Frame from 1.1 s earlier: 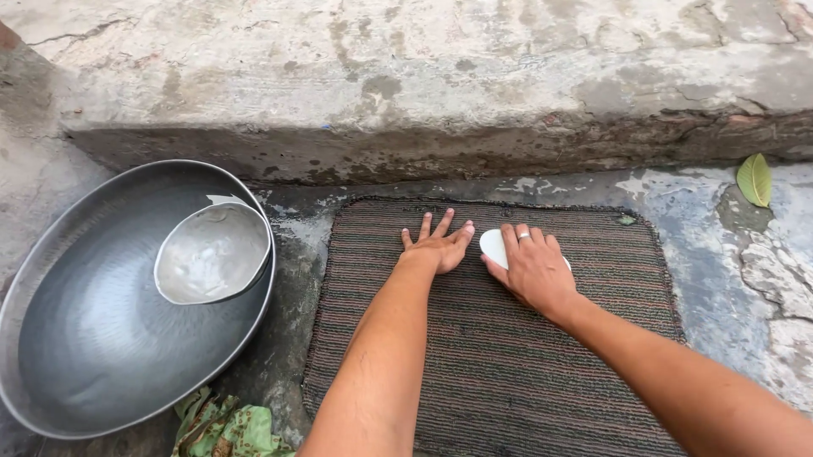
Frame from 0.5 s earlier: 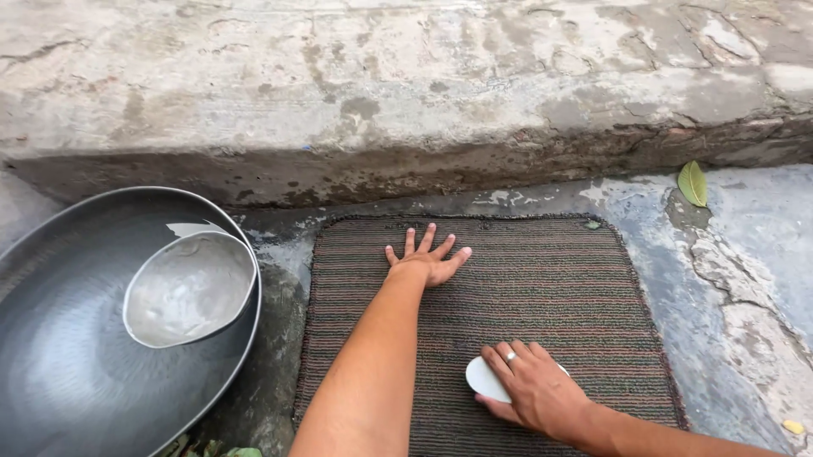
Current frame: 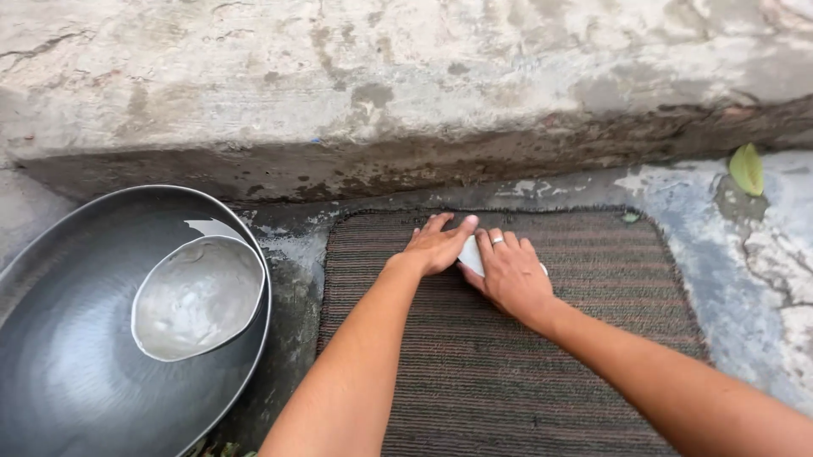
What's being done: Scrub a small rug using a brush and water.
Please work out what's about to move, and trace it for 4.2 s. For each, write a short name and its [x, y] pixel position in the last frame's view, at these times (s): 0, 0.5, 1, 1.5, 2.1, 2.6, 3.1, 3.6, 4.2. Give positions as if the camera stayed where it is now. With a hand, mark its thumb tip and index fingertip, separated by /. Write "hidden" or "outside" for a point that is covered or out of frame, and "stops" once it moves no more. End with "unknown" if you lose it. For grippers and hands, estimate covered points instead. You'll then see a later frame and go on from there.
white oval scrub brush: [495, 261] [485, 349] [486, 298] [463, 275] [468, 358] [470, 303] [464, 322] [463, 280] [450, 286]
left hand: [474, 220]/[469, 224] [486, 241]/[469, 223] [482, 225]/[468, 220] [488, 232]/[468, 216] [491, 238]/[472, 218] [464, 236]/[458, 224] [462, 247]/[458, 233] [462, 233]/[455, 225] [457, 244]/[443, 230]
right hand: [465, 266]/[480, 230] [463, 362]/[476, 317] [459, 310]/[477, 271] [439, 279]/[461, 253] [443, 367]/[466, 325] [441, 319]/[467, 289] [426, 332]/[446, 296] [431, 303]/[452, 268] [430, 305]/[439, 263]

